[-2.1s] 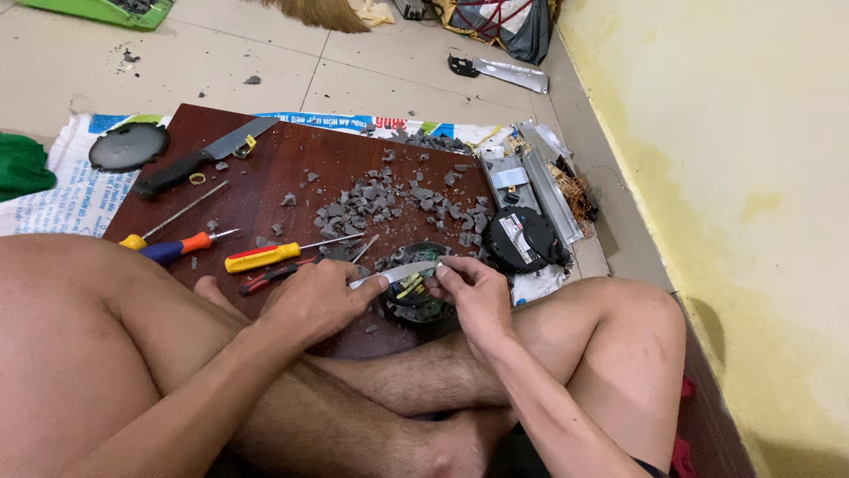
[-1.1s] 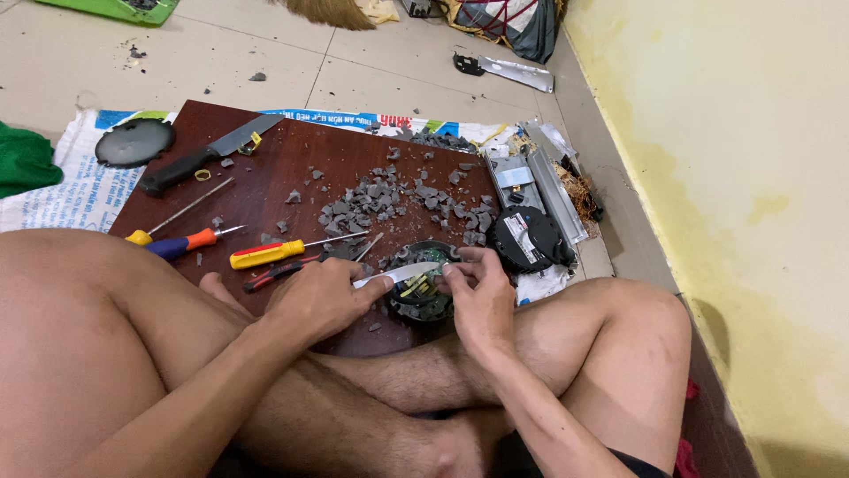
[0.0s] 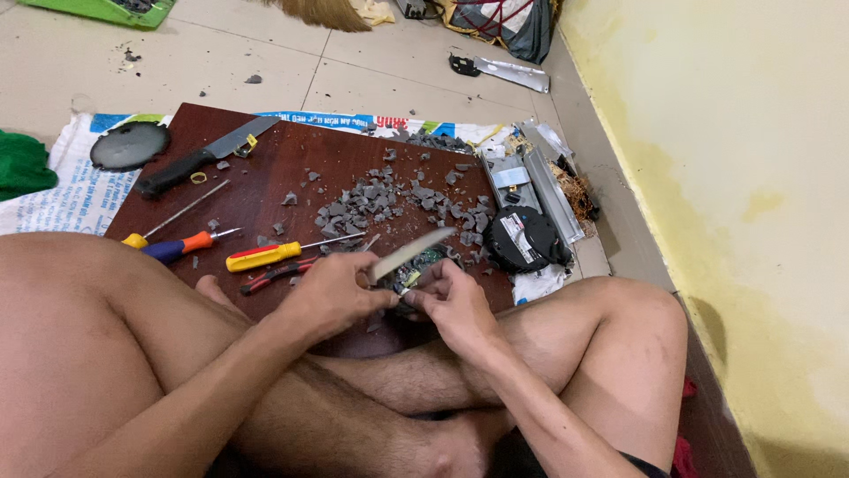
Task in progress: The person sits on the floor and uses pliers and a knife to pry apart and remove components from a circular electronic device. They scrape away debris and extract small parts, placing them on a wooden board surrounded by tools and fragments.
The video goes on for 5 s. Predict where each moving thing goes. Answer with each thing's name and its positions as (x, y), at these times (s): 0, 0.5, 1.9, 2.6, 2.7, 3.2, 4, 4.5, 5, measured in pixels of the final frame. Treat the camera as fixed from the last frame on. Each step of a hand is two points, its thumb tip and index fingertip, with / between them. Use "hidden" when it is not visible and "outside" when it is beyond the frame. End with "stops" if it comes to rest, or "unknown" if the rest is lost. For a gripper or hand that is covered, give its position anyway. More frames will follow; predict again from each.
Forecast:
small knife with wooden handle: (391, 263) (396, 267) (399, 265) (398, 270) (397, 270) (396, 273) (406, 255) (409, 284) (410, 283)
small white electronic component: (401, 297) (401, 297) (442, 260) (448, 262) (447, 262) (443, 265) (429, 267) (432, 270) (424, 273)
left hand: (400, 296)/(382, 287) (391, 294)/(381, 298) (387, 269)/(377, 293) (388, 273)/(373, 296) (386, 274)/(372, 294) (387, 277)/(372, 291) (413, 233)/(406, 257) (415, 289)/(401, 325) (400, 286)/(396, 304)
right hand: (407, 298)/(415, 285) (402, 306)/(410, 289) (445, 262)/(440, 257) (456, 256)/(451, 264) (455, 256)/(451, 265) (450, 263)/(441, 264) (433, 266)/(428, 262) (436, 270)/(428, 264) (431, 270)/(420, 272)

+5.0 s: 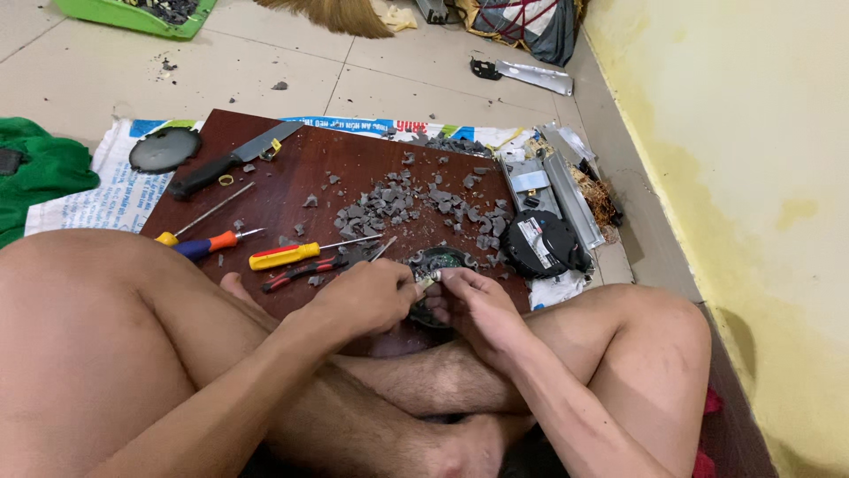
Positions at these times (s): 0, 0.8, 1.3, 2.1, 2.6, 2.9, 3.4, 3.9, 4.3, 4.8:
small knife with wooden handle: (422, 285) hidden hidden hidden hidden hidden (335, 355) (333, 355) (335, 358) (338, 361)
small white electronic component: (436, 276) (441, 274) (440, 276) (430, 282) (426, 290) stops
left hand: (411, 288)/(408, 306) (427, 279)/(429, 288) (422, 284)/(422, 298) (418, 290)/(422, 310) (415, 294)/(417, 313) (419, 297)/(423, 315) (421, 298)/(423, 308) (422, 289)/(417, 302) (417, 297)/(421, 314) (421, 296)/(426, 309)
right hand: (443, 273)/(433, 275) (446, 264)/(435, 281) (443, 264)/(437, 283) (434, 274)/(426, 290) (428, 277)/(424, 298) (429, 278)/(425, 296) (429, 279)/(426, 295) (431, 281)/(427, 290) (437, 284)/(429, 295) (434, 289)/(426, 293)

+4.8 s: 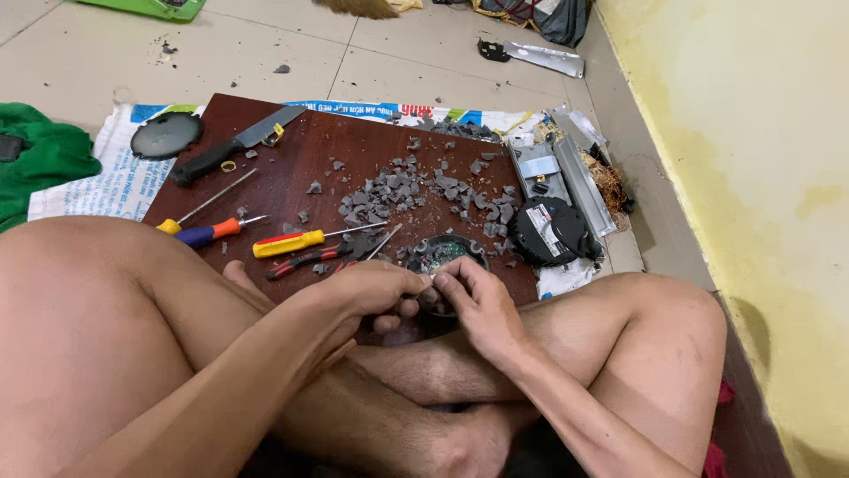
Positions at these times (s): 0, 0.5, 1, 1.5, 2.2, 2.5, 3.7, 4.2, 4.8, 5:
small knife with wooden handle: (342, 349) hidden hidden hidden hidden hidden (358, 320) (347, 309) (346, 285) (314, 248)
small white electronic component: (431, 279) (442, 267) (438, 267) (438, 269) (435, 270) (435, 270) (545, 179) hidden hidden hidden
left hand: (426, 284)/(431, 297) (423, 271)/(425, 285) (423, 274)/(427, 285) (426, 278)/(441, 273) (427, 275)/(434, 268) (423, 270)/(428, 264) (366, 252)/(364, 271) (356, 242)/(355, 256) (352, 235)/(342, 241) (322, 209)/(305, 210)
right hand: (440, 277)/(432, 281) (447, 269)/(444, 257) (446, 269)/(443, 260) (442, 273)/(438, 261) (437, 276)/(436, 263) (434, 279)/(435, 263) (555, 177)/(548, 177) (456, 252)/(484, 245) (477, 258)/(495, 241) (477, 259)/(493, 242)

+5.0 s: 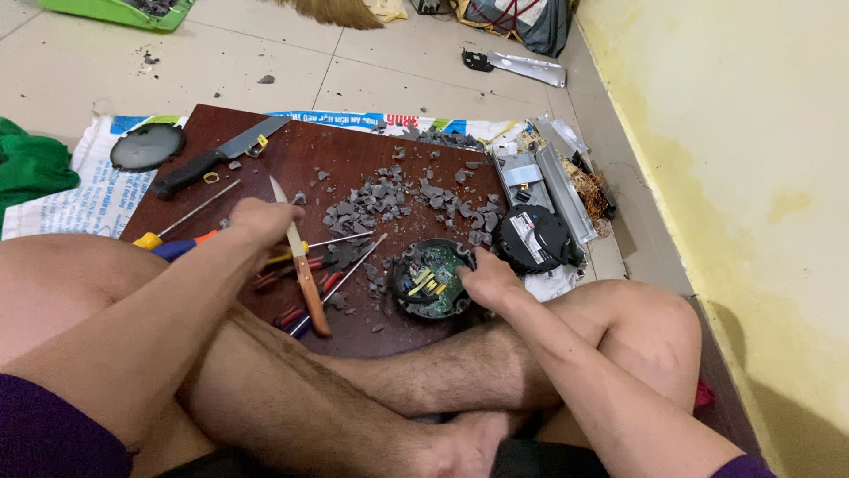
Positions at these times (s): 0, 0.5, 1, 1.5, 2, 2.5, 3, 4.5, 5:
small knife with wooden handle: (299, 258) (297, 248) (316, 232) (319, 239) stops
long screwdriver with dark blue handle: (337, 287) (337, 287) (337, 287) (337, 287) (337, 287) (337, 287) (337, 287) (354, 270) (353, 270)
left hand: (306, 219)/(289, 220) (323, 300)/(305, 289) (314, 270)/(306, 251) (421, 289)/(411, 287) (410, 314)/(416, 311) (417, 304)/(410, 297) (418, 286)/(406, 290) (349, 307)/(338, 300) (350, 308)/(338, 304)
right hand: (461, 267)/(477, 249) (465, 266)/(478, 245) (463, 265)/(476, 245) (450, 278)/(453, 246) (453, 275)/(460, 246) (454, 275)/(463, 248) (450, 277)/(459, 251) (435, 268)/(467, 239) (434, 256)/(480, 240)

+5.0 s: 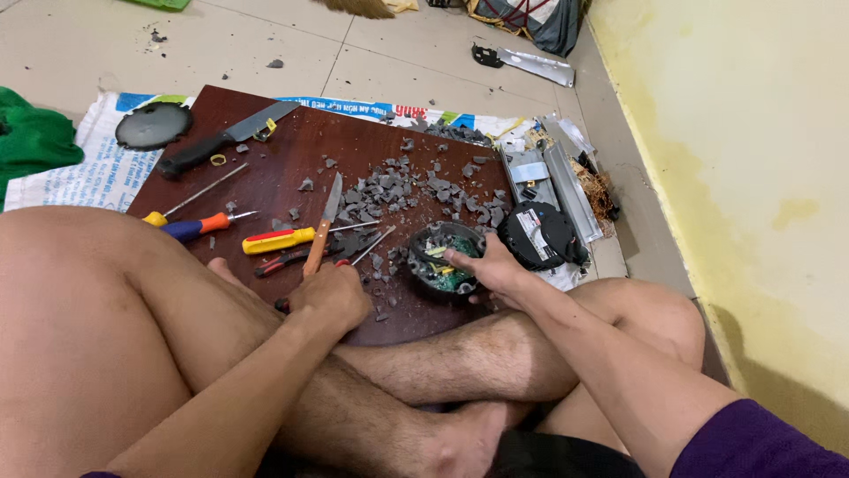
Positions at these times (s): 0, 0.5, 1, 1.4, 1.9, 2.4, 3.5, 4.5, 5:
small knife with wooden handle: (324, 226) (324, 226) (324, 226) (324, 226) (324, 226) (324, 226) (330, 223) (338, 212) (338, 212)
round black device with green circuit board: (446, 260) (438, 270) (435, 274) (435, 274) (434, 274) (432, 277) (432, 276) (430, 272) (435, 266)
long screwdriver with dark blue handle: (359, 258) (360, 257) (360, 257) (361, 258) (376, 243) (376, 243) (357, 240) (375, 277) (381, 280)
left hand: (355, 296)/(342, 292) (352, 283)/(339, 277) (354, 283)/(341, 276) (362, 284)/(347, 279) (388, 280)/(385, 274) (378, 272)/(372, 274) (354, 251)/(346, 255) (365, 271)/(361, 278) (384, 272)/(382, 279)
right hand: (441, 247)/(486, 234) (441, 261)/(468, 235) (435, 268)/(458, 236) (434, 268)/(458, 237) (430, 274)/(450, 242) (429, 273)/(449, 241) (423, 275)/(445, 237) (421, 272)/(437, 238) (426, 260)/(443, 235)

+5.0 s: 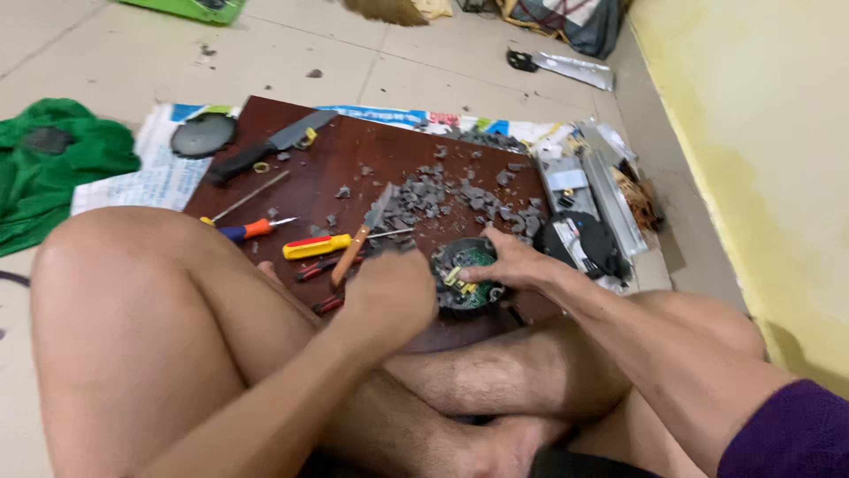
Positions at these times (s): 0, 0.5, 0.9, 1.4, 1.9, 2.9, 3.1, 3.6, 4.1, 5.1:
round black device with green circuit board: (467, 276) (469, 281) (465, 296) (465, 297) (465, 294) (464, 295) (466, 293) (466, 297) (483, 277) (480, 286)
long screwdriver with dark blue handle: (415, 290) (420, 293) (427, 279) (409, 272) (419, 288) (398, 261) (413, 256) (394, 295) (401, 278) (413, 270)
left hand: (418, 282)/(416, 289) (409, 308)/(404, 320) (406, 281)/(390, 282) (397, 268)/(383, 283) (407, 297)/(407, 300) (389, 253)/(381, 260) (408, 249)/(385, 253) (375, 293)/(390, 291) (390, 286)/(385, 291) (395, 269)/(379, 274)
right hand: (459, 270)/(475, 245) (458, 285)/(475, 251) (459, 300)/(473, 258) (458, 297)/(472, 257) (460, 246)/(466, 252) (464, 244)/(465, 253) (466, 239)/(468, 253) (462, 240)/(469, 249) (491, 229)/(496, 235) (486, 241)/(489, 246)

